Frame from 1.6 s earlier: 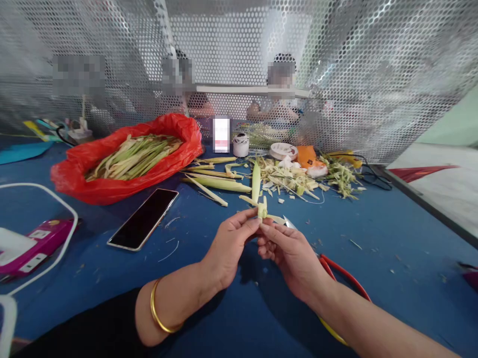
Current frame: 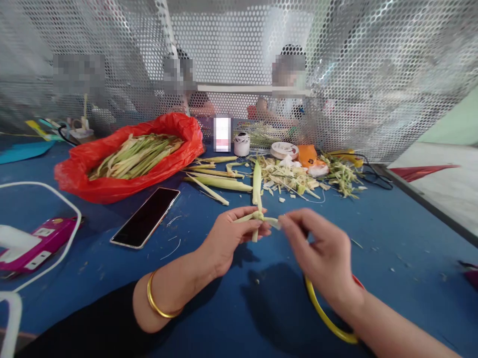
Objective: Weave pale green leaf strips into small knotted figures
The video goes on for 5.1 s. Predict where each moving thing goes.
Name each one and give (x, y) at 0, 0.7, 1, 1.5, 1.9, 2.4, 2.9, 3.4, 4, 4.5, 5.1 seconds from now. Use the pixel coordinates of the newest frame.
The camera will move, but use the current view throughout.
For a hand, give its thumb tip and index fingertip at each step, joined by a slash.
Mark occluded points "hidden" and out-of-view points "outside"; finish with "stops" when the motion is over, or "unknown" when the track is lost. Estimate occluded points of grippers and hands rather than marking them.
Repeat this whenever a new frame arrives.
knotted pale green leaf figure: (258, 217) (276, 243) (264, 216) (260, 217) (259, 218) (267, 230) (271, 245) (261, 225) (260, 237) (261, 242) (262, 226)
left hand: (266, 222)/(266, 214) (282, 249)/(285, 252) (275, 225)/(275, 216) (273, 219)/(269, 213) (267, 219)/(265, 213) (269, 225)/(272, 227) (278, 244)/(274, 249) (257, 206)/(266, 225) (276, 231)/(267, 245) (264, 239)/(268, 249) (270, 224)/(270, 232)
right hand: (276, 222)/(277, 231) (272, 215)/(273, 225) (286, 212)/(286, 216) (269, 235)/(269, 250) (269, 238)/(270, 256) (278, 213)/(277, 222) (271, 218)/(279, 233) (269, 227)/(270, 227) (273, 229)/(267, 238) (276, 229)/(268, 241) (287, 217)/(277, 218)

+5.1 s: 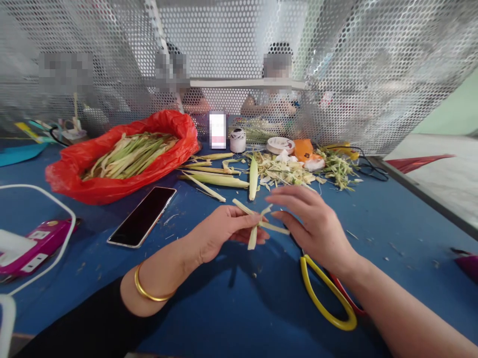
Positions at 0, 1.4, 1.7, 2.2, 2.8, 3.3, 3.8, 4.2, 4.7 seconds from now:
knotted pale green leaf figure: (258, 221) (253, 211) (253, 219) (259, 220) (251, 221) (247, 224) (247, 224) (247, 233) (248, 232)
left hand: (265, 219)/(266, 227) (261, 216)/(261, 208) (263, 217)/(263, 217) (259, 207)/(266, 221) (256, 214)/(260, 215) (251, 221)/(251, 221) (253, 222)/(254, 221) (254, 225)/(254, 231) (256, 225)/(256, 231)
right hand: (282, 211)/(272, 213) (272, 216)/(279, 223) (265, 220)/(267, 232) (268, 209)/(263, 218) (261, 221)/(252, 223) (266, 227)/(263, 236) (266, 232)/(257, 234) (260, 235)/(267, 253) (261, 234)/(261, 243)

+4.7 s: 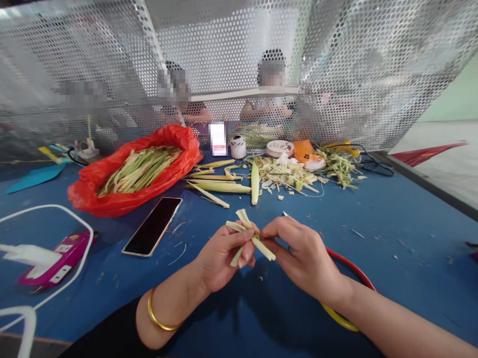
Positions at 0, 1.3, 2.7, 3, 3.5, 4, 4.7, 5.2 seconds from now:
knotted pale green leaf figure: (250, 237) (253, 240) (253, 237) (253, 234) (254, 232) (256, 247) stops
left hand: (257, 230)/(258, 236) (260, 236)/(256, 237) (256, 231)/(257, 235) (251, 222)/(258, 231) (256, 229)/(260, 234) (253, 231)/(257, 224) stops
right hand: (262, 238)/(263, 246) (261, 236)/(262, 238) (264, 233)/(267, 244) (253, 253)/(263, 258) (263, 238)/(266, 246) (253, 248)/(259, 247) stops

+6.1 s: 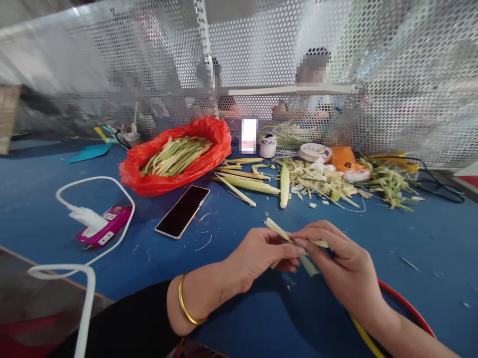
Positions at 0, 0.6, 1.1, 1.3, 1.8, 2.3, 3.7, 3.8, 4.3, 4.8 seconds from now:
knotted pale green leaf figure: (296, 244) (292, 265) (288, 235) (288, 236) (288, 247) (280, 225) (282, 240) (265, 225) (276, 228) (276, 228)
long pale green leaf strip: (238, 191) (238, 191) (238, 191) (238, 191) (238, 191) (238, 191) (238, 191) (238, 191) (238, 191) (261, 178)
left hand: (310, 247)/(302, 247) (315, 262)/(305, 274) (294, 228)/(293, 233) (293, 232)/(298, 236) (300, 254)/(300, 257) (278, 219)/(289, 220) (288, 247)/(287, 214) (273, 233)/(274, 210) (240, 200)/(259, 194) (257, 182)/(260, 184)
right hand: (302, 240)/(296, 241) (298, 237)/(299, 246) (297, 239)/(290, 242) (299, 241)/(292, 243) (300, 240)/(300, 256) (305, 229)/(301, 235) (304, 237)/(304, 248) (305, 235)/(305, 246) (299, 233)/(302, 246) (308, 218)/(306, 226)

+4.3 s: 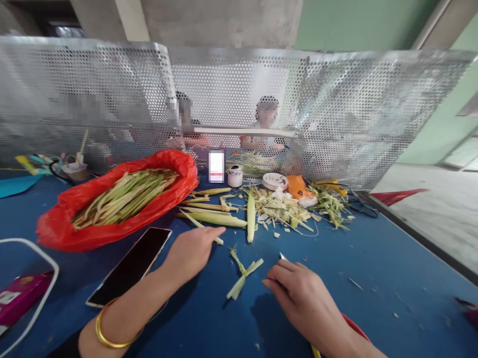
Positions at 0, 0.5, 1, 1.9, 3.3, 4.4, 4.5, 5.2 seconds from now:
long pale green leaf strip: (200, 226) (227, 218) (256, 244) (261, 234) (247, 227) (248, 224) (248, 224) (268, 203)
left hand: (207, 244)/(227, 233) (223, 224)/(227, 225) (264, 234)/(260, 238) (260, 233)/(259, 238) (260, 223)/(260, 236) (255, 221)/(256, 232) (256, 223)/(257, 231) (269, 234)/(264, 235)
right hand: (267, 276)/(271, 291) (273, 259)/(272, 267) (260, 225)/(262, 231) (264, 229)/(267, 231) (268, 233)/(261, 239) (265, 233)/(268, 234) (264, 233)/(269, 242) (285, 212)/(284, 226)

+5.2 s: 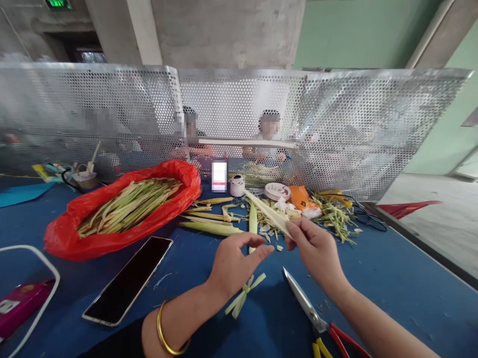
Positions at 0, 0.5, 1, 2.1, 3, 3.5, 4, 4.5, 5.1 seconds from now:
long pale green leaf strip: (270, 214) (235, 229) (243, 234) (260, 238) (260, 214) (262, 218) (260, 213) (265, 252) (249, 284)
scissors with red and yellow handles: (319, 324) (319, 324) (319, 324) (322, 324) (308, 252) (302, 241) (304, 250) (328, 273) (328, 273)
left hand: (272, 246)/(267, 247) (249, 221)/(245, 236) (264, 238)/(262, 252) (258, 239)/(255, 251) (260, 215)/(261, 224) (267, 217)/(267, 225) (262, 215)/(262, 219) (274, 243)/(266, 246) (255, 259)/(252, 273)
right hand: (288, 223)/(288, 238) (291, 225)/(294, 238) (261, 247)/(265, 263) outside/(328, 320) (303, 250)/(297, 242) (291, 242)/(293, 241) (304, 258)/(302, 246) (264, 239)/(268, 246) (258, 265)/(261, 271)

